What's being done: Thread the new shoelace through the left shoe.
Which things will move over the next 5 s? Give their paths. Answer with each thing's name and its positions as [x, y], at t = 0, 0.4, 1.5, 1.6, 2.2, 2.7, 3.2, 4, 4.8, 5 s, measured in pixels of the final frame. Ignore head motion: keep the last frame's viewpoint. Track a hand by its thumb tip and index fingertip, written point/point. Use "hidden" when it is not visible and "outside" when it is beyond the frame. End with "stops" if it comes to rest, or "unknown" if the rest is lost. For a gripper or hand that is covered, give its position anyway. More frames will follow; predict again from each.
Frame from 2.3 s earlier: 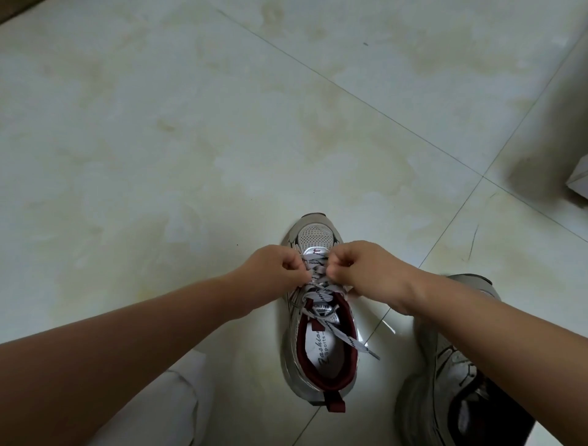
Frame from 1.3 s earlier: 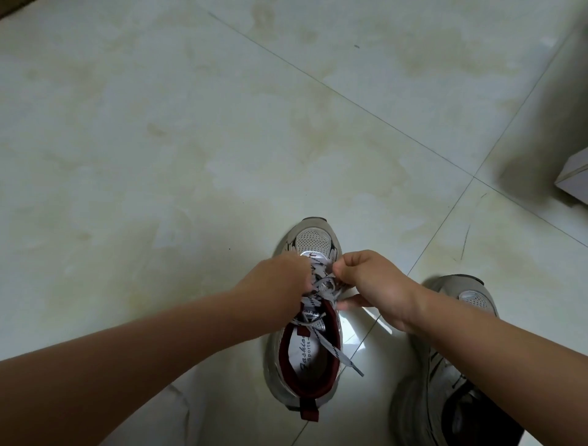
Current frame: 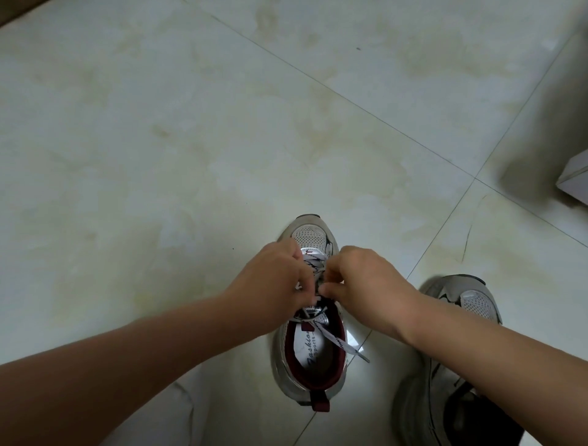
grey sneaker with red lining: [310, 313] [310, 307] [303, 305] [305, 306] [301, 313] [301, 308] [303, 305] [306, 306] [292, 301] [287, 302]
grey flecked shoelace: [316, 290] [312, 280] [319, 280] [321, 280] [318, 288] [305, 277] [304, 277] [318, 282] [295, 273] [291, 273]
left hand: [320, 291]/[317, 291] [289, 281]/[289, 294] [317, 284]/[302, 287] [320, 308]/[302, 305] [317, 310]/[304, 307] [301, 235]/[301, 245] [302, 289]/[297, 278] [308, 282]/[314, 284] [269, 281]/[279, 282] [283, 262]/[279, 282]
right hand: [316, 278]/[326, 283] [343, 266]/[349, 277] [338, 269]/[340, 280] [337, 266]/[339, 280] [320, 308]/[328, 272] [326, 302]/[325, 278] [312, 300]/[316, 296] [361, 256]/[355, 283] [307, 306]/[310, 302] [301, 301]/[309, 311]

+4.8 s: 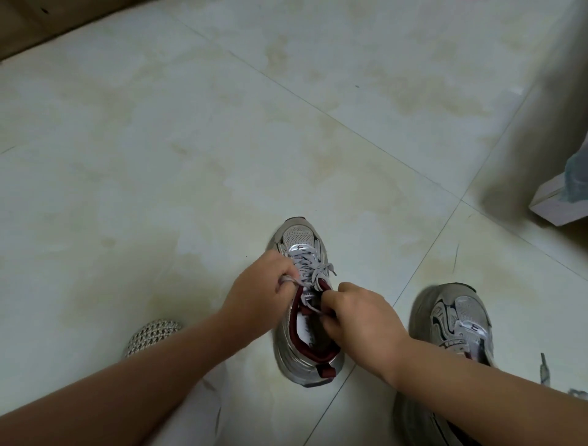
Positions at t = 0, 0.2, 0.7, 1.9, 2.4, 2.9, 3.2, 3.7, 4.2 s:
grey flecked shoelace: [310, 274] [307, 273] [311, 279] [303, 266] [308, 259] [309, 263] [305, 268] [313, 268] [325, 256]
left hand: [289, 279]/[296, 282] [299, 264]/[297, 281] [301, 293]/[292, 280] [297, 279]/[288, 289] [309, 261]/[296, 271] [302, 254]/[291, 271] [301, 270]/[293, 268] [302, 266]/[283, 276] [336, 263]/[337, 261]
right hand: [320, 304]/[322, 302] [316, 298]/[323, 308] [334, 286]/[347, 300] [324, 277]/[323, 282] [319, 272]/[318, 275] [321, 269]/[319, 268] [331, 308]/[322, 291] [334, 265]/[348, 290] [324, 235]/[340, 264]

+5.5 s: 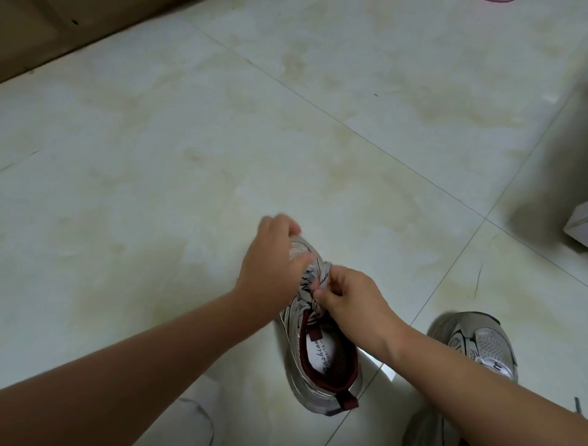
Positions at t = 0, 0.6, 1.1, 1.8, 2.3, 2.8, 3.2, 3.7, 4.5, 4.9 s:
grey flecked shoelace: [315, 279] [319, 289] [320, 292] [316, 298] [315, 297] [315, 298] [314, 291] [310, 286] [316, 282] [313, 281]
left hand: [310, 252]/[307, 237] [313, 298]/[315, 301] [314, 296]/[316, 298] [312, 313]/[314, 294] [291, 300]/[295, 302] [329, 315]/[325, 291] [320, 291]/[316, 289] [316, 289]/[284, 298] [320, 264]/[330, 259] [312, 291]/[305, 283]
right hand: [314, 287]/[320, 295] [318, 303]/[329, 278] [327, 295]/[331, 286] [317, 290]/[319, 294] [339, 308]/[350, 318] [329, 298]/[330, 296] [312, 306]/[308, 300] [314, 289]/[301, 298] [314, 291]/[318, 285] [312, 299]/[319, 270]

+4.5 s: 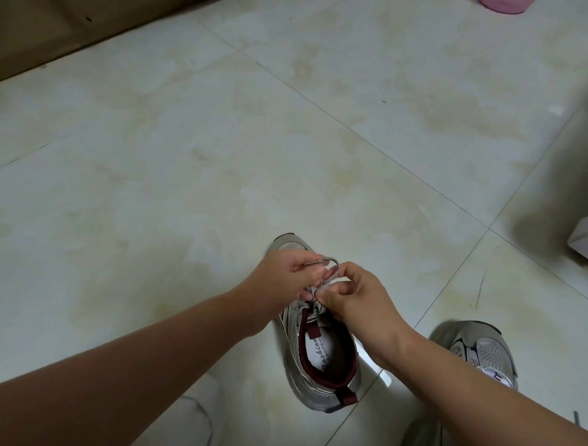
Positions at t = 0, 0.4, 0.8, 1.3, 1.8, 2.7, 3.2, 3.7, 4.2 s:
grey flecked shoelace: [320, 285] [317, 284] [324, 293] [323, 295] [322, 293] [314, 303] [318, 294] [320, 291] [323, 293]
left hand: [325, 268]/[335, 263] [315, 294]/[309, 287] [315, 296]/[314, 299] [312, 302]/[312, 307] [315, 296]/[324, 293] [312, 305]/[314, 309] [323, 296]/[327, 303] [319, 292]/[321, 289] [316, 297]/[319, 293]
right hand: [317, 294]/[322, 289] [315, 302]/[323, 274] [316, 308]/[329, 279] [314, 307]/[327, 280] [318, 303]/[332, 281] [318, 301]/[331, 306] [322, 299]/[323, 302] [324, 300]/[329, 304] [323, 296]/[332, 303]

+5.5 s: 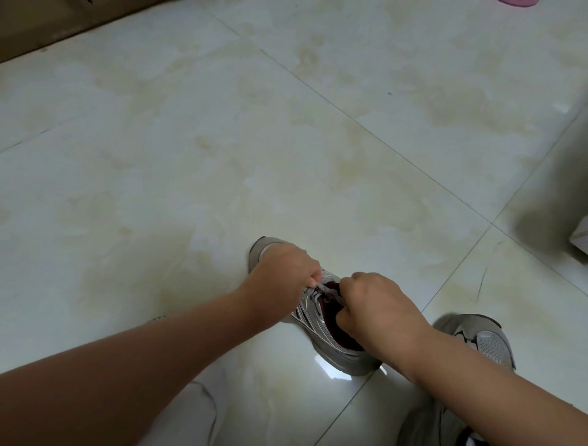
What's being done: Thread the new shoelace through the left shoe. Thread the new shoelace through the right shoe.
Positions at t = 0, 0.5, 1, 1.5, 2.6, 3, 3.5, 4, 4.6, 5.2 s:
grey sneaker with red lining: [312, 308] [317, 306] [303, 247] [332, 286] stops
grey sneaker with red lining: [464, 394] [464, 394] [464, 394] outside [471, 424] [471, 418] stops
grey flecked shoelace: [323, 289] [322, 287] [309, 221] [307, 214] stops
grey flecked shoelace: [574, 420] [574, 420] [574, 420] [574, 420] outside outside hidden hidden hidden hidden
left hand: [303, 298]/[304, 296] [326, 304]/[318, 266] [295, 227]/[306, 193] [400, 346]/[396, 340] [506, 412]/[502, 386] outside unknown
right hand: [343, 297]/[354, 300] [356, 304]/[364, 296] [328, 267]/[329, 272] [492, 401]/[472, 378] outside outside outside unknown

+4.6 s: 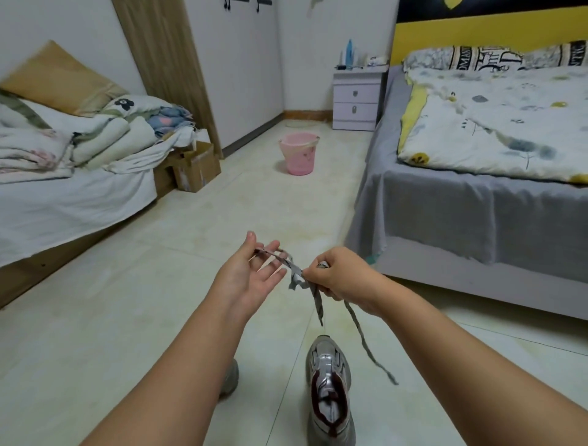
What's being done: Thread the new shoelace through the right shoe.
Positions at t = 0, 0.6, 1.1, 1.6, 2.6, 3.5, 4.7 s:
grey flecked shoelace: [303, 276] [301, 262] [282, 264] [316, 344] [337, 347] [336, 353] [337, 352]
left hand: [259, 237]/[266, 245] [282, 252]/[289, 262] [251, 239]/[258, 248] [294, 324]/[292, 321] [330, 348]/[332, 350] [331, 355]/[330, 356] [325, 360]/[323, 363]
right hand: [301, 274]/[307, 289] [315, 265]/[312, 272] [360, 326]/[363, 332] [342, 344]/[346, 339] [341, 349]/[347, 343] [341, 358]/[339, 358] [327, 368]/[336, 355]

